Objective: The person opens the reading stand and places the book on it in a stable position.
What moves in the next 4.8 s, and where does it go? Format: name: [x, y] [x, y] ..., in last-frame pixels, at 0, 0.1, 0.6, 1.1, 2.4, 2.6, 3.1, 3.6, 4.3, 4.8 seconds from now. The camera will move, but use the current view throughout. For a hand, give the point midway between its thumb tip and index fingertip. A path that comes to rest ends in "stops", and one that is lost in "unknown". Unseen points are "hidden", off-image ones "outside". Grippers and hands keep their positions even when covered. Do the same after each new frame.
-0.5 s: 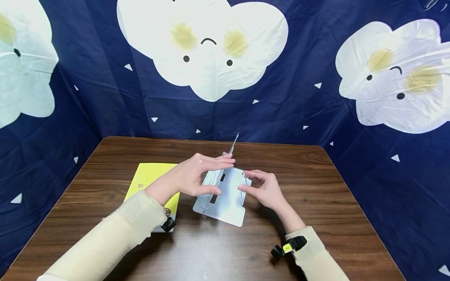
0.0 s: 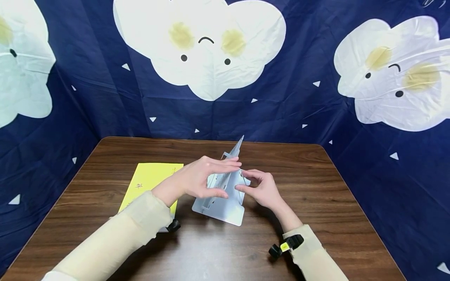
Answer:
left hand: [229, 183] [231, 184] [237, 188] [243, 193] [246, 195] [248, 196] [249, 197] [247, 197] [245, 196] [240, 195]

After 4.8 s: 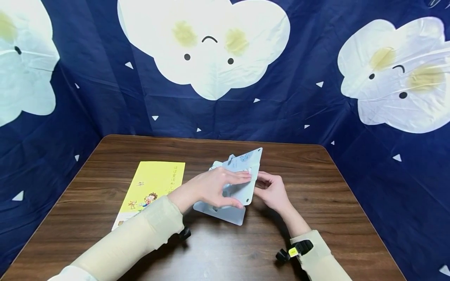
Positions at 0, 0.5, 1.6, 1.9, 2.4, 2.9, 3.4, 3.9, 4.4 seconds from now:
left hand: [242, 194] [236, 192] [227, 177] [228, 166] [237, 152] [242, 153] [243, 154] [237, 152] [232, 152]
right hand: [243, 181] [245, 182] [252, 188] [253, 190] [251, 198] [245, 200] [246, 200] [252, 199] [255, 196]

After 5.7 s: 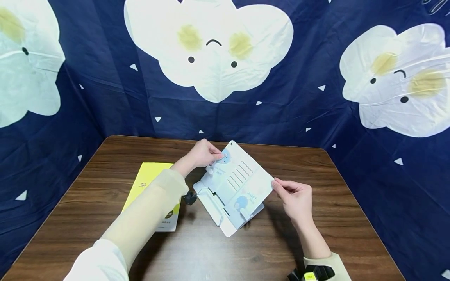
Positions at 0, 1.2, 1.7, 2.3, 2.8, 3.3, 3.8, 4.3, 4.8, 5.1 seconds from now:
left hand: [216, 157] [206, 161] [203, 164] [201, 168] [199, 170] [198, 172] [197, 173] [196, 174] [175, 173] [159, 174]
right hand: [267, 182] [266, 168] [264, 163] [261, 158] [258, 155] [257, 154] [256, 154] [257, 156] [257, 162] [238, 170]

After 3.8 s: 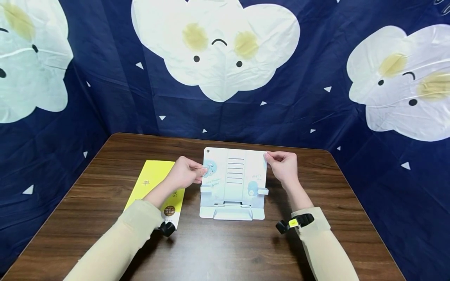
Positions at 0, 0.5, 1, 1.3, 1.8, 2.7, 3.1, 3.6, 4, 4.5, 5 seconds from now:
left hand: [200, 172] [199, 173] [178, 171] [162, 172] [136, 174] [126, 183] [126, 185] [127, 185] stops
right hand: [259, 154] [261, 156] [260, 162] [241, 170] [203, 189] [176, 204] stops

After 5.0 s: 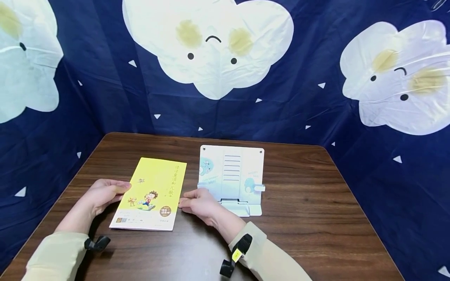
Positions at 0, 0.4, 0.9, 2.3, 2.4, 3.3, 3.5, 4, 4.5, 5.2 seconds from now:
yellow book: [150, 193] [150, 195] [150, 195] [147, 190] [146, 191] [147, 190] [148, 188] [155, 179] [167, 168] [184, 157]
left hand: [124, 188] [124, 189] [124, 188] [119, 183] [119, 183] [120, 184] [120, 182] [124, 175] [133, 165] [149, 154]
right hand: [174, 202] [170, 203] [170, 208] [167, 195] [168, 195] [165, 191] [166, 191] [175, 180] [188, 168] [204, 159]

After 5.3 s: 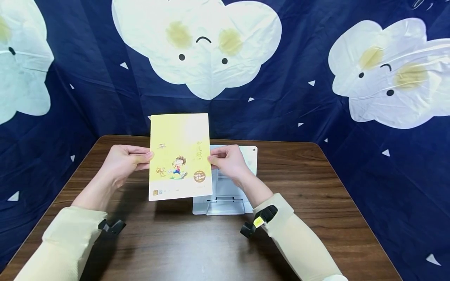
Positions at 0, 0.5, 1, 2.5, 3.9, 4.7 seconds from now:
yellow book: [180, 156] [187, 152] [194, 150] [214, 144] [225, 146] [225, 153]
left hand: [145, 154] [153, 151] [161, 148] [182, 143] [195, 146] [195, 153]
right hand: [200, 157] [207, 154] [214, 152] [233, 149] [243, 150] [243, 157]

